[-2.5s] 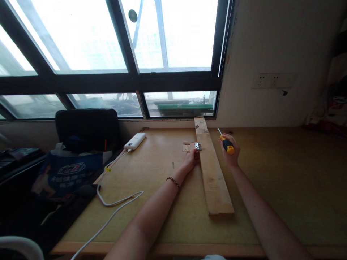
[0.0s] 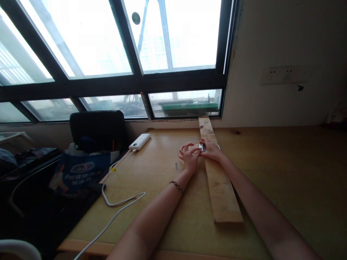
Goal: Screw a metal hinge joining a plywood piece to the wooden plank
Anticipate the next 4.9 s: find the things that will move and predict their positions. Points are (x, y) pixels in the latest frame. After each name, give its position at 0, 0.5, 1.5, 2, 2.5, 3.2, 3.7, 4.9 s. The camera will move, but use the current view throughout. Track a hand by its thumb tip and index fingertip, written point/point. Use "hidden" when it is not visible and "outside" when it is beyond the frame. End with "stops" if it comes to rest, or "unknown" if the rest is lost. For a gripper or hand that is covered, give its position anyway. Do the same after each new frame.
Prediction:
small plywood piece: (192, 148) (192, 148) (192, 149) (192, 148) (193, 149) (167, 156) (168, 156) (163, 158)
left hand: (200, 150)/(200, 149) (201, 150)/(201, 149) (201, 150)/(200, 149) (199, 150)/(199, 150) (186, 148)/(187, 149) (159, 154)/(161, 154) (165, 153)/(165, 153) (177, 161)/(176, 159)
right hand: (198, 154)/(200, 141) (198, 153)/(199, 142) (198, 154)/(199, 142) (198, 154)/(199, 143) (197, 156)/(199, 142) (234, 160)/(236, 152) (233, 162)/(234, 156) (231, 163)/(232, 157)

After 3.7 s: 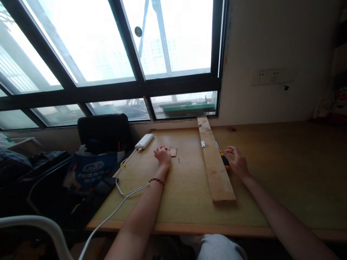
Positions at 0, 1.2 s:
left hand: (168, 150)/(168, 150) (179, 156)/(178, 154)

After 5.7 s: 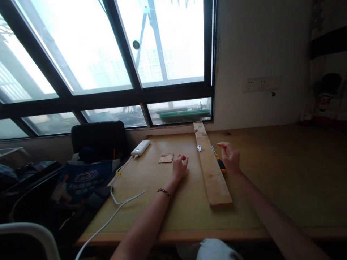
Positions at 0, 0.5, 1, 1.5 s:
yellow and black screwdriver: (220, 163) (219, 159) (223, 156) (225, 115)
left hand: (188, 158)/(187, 161) (197, 145)/(200, 147) (200, 147)/(201, 148) (201, 147)/(201, 148)

